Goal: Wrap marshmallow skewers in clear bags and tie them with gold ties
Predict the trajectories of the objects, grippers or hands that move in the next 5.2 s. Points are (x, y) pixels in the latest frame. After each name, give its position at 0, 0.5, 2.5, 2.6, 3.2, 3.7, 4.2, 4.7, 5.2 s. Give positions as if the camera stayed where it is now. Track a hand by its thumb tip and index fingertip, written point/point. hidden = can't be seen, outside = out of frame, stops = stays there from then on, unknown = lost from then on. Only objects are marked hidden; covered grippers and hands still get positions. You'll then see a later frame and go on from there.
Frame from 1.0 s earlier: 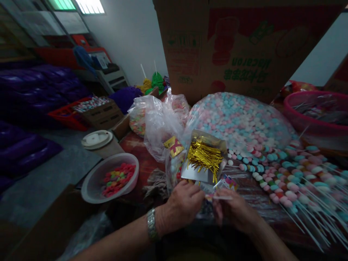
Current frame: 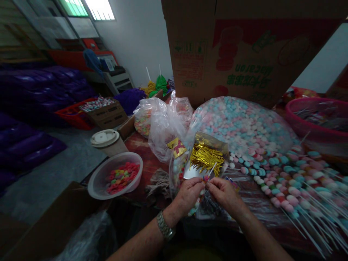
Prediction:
clear printed candy bag: hidden (218, 200) (218, 200) (219, 197) (222, 191) (207, 187) (210, 189) (213, 193) (213, 190)
blue and pink marshmallow skewer: hidden hidden hidden hidden hidden hidden (286, 180) (274, 195) (281, 196)
left hand: (206, 185)/(206, 190) (209, 189)/(208, 196) (224, 187)/(220, 187) (225, 186)/(222, 187) (228, 196)/(226, 199) (217, 187)/(214, 194) (221, 189)/(226, 187) (223, 193)/(229, 189) (223, 191)/(228, 190)
right hand: (206, 182)/(209, 193) (207, 189)/(206, 190) outside/(330, 258) (311, 237)/(305, 227) (236, 196)/(235, 201) (236, 164)/(235, 168) (328, 189)/(324, 180) (310, 202)/(304, 196) (324, 215)/(325, 207)

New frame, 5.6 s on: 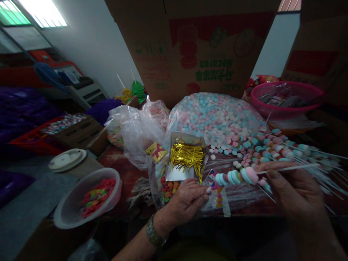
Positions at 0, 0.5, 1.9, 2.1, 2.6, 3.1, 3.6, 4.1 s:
clear printed candy bag: (201, 194) (207, 202) (208, 194) (209, 186) (194, 179) (182, 166) (193, 182) (183, 212)
blue and pink marshmallow skewer: (242, 176) (227, 185) (212, 194) (212, 186) (195, 180) (183, 168) (194, 183) (184, 210)
left hand: (207, 198)/(212, 198) (219, 207)/(220, 206) (207, 203)/(213, 184) (212, 190)/(213, 166) (195, 156)/(197, 161) (198, 167)/(202, 180) (184, 184)/(187, 168) (200, 198)/(198, 212)
right hand: (269, 174)/(265, 169) (244, 170)/(242, 173) (222, 192)/(217, 183) (221, 195)/(212, 194) (200, 195)/(200, 206) (199, 190)/(192, 189) (210, 190)/(210, 199) (201, 201)/(189, 195)

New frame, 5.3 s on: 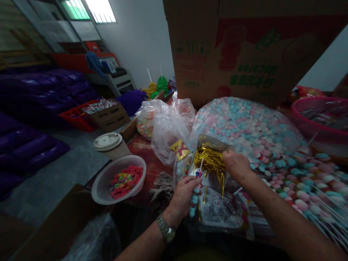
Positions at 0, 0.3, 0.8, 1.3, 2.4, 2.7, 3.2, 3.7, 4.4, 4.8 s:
clear printed candy bag: (195, 194) (203, 198) (211, 211) (212, 214) (214, 230) (212, 219) (213, 220) (208, 187) (219, 195) (222, 195)
blue and pink marshmallow skewer: (196, 192) (203, 196) (212, 209) (213, 212) (215, 226) (213, 215) (214, 216) (208, 191) (219, 193) (224, 192)
gold twist tie: (221, 154) (219, 183) (219, 194) (221, 198) (221, 204) (218, 193) (222, 193) (209, 211) (219, 189) (228, 186)
left hand: (203, 180)/(200, 184) (211, 183)/(209, 187) (222, 200)/(220, 211) (222, 198)/(218, 210) (226, 214)/(225, 199) (221, 195)/(212, 188) (226, 196)/(220, 198) unknown
right hand: (230, 159)/(225, 160) (220, 184)/(221, 191) (221, 203)/(219, 207) (221, 201)/(219, 204) (220, 210)/(220, 219) (217, 198)/(215, 198) (221, 197)/(221, 206) (223, 204)/(217, 207) (222, 190)/(221, 196) (230, 186)/(232, 197)

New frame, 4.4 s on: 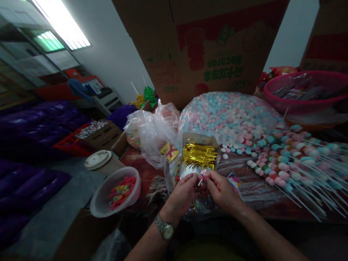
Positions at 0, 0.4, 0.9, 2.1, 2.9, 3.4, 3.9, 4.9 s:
clear printed candy bag: (202, 185) (203, 183) (203, 187) (209, 168) (189, 159) hidden hidden hidden
blue and pink marshmallow skewer: (202, 183) (204, 181) (204, 184) (208, 171) (190, 162) hidden hidden hidden
clear printed candy bag: hidden hidden hidden hidden (223, 194) (223, 194) (232, 188) (214, 184)
left hand: (201, 178)/(201, 181) (206, 181)/(209, 181) (209, 180)/(212, 185) (195, 177)/(211, 213) (198, 172)/(203, 185) (225, 181)/(221, 181) (239, 182)/(239, 185) (216, 183)/(218, 186)
right hand: (205, 180)/(205, 186) (207, 174)/(212, 183) (209, 176)/(209, 184) (209, 179)/(210, 189) (206, 186)/(205, 196) unknown

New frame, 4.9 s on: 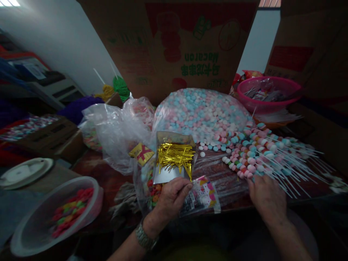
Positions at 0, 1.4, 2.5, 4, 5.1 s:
clear printed candy bag: (188, 188) (205, 203) (187, 182) (189, 184) (192, 182)
mostly pink marshmallow skewer: hidden (216, 200) (190, 184) (190, 183) (193, 182)
left hand: (191, 187)/(193, 189) (222, 227)/(224, 184) (196, 179)/(199, 186) (183, 157)/(186, 160) (183, 196)/(182, 171)
right hand: (247, 180)/(249, 185) (231, 203)/(227, 210) (200, 202)/(192, 204) (202, 200)/(200, 212) (213, 192)/(213, 204)

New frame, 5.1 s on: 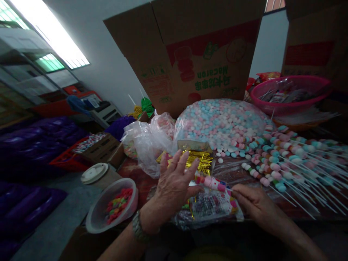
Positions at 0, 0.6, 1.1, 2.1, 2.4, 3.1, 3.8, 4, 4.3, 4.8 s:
clear printed candy bag: (211, 183) (203, 207) (195, 222) (178, 199) (186, 199) (198, 210) (194, 219) (198, 212) (204, 199) (189, 213)
mostly pink marshmallow skewer: (212, 183) (205, 205) (197, 219) (178, 196) (186, 197) (198, 207) (196, 215) (199, 208) (205, 194) (190, 212)
gold twist tie: hidden hidden hidden (202, 154) (194, 182) (202, 191) (203, 196) (203, 191) (208, 184) (198, 205)
left hand: (203, 193)/(201, 172) (216, 200)/(219, 208) (213, 213)/(215, 216) (182, 184)/(183, 189) (190, 185)/(191, 188) (200, 194)/(203, 203) (201, 199)/(203, 187) (199, 189)/(198, 184) (201, 187)/(198, 184) (175, 180)/(196, 186)
right hand: (232, 194)/(233, 206) (216, 195)/(215, 202) (212, 209)/(202, 205) (208, 156)/(206, 159) (198, 182)/(197, 185) (200, 193)/(207, 201) (199, 201)/(205, 208) (202, 196)/(207, 204) (211, 191)/(208, 194) (203, 201)/(204, 211)

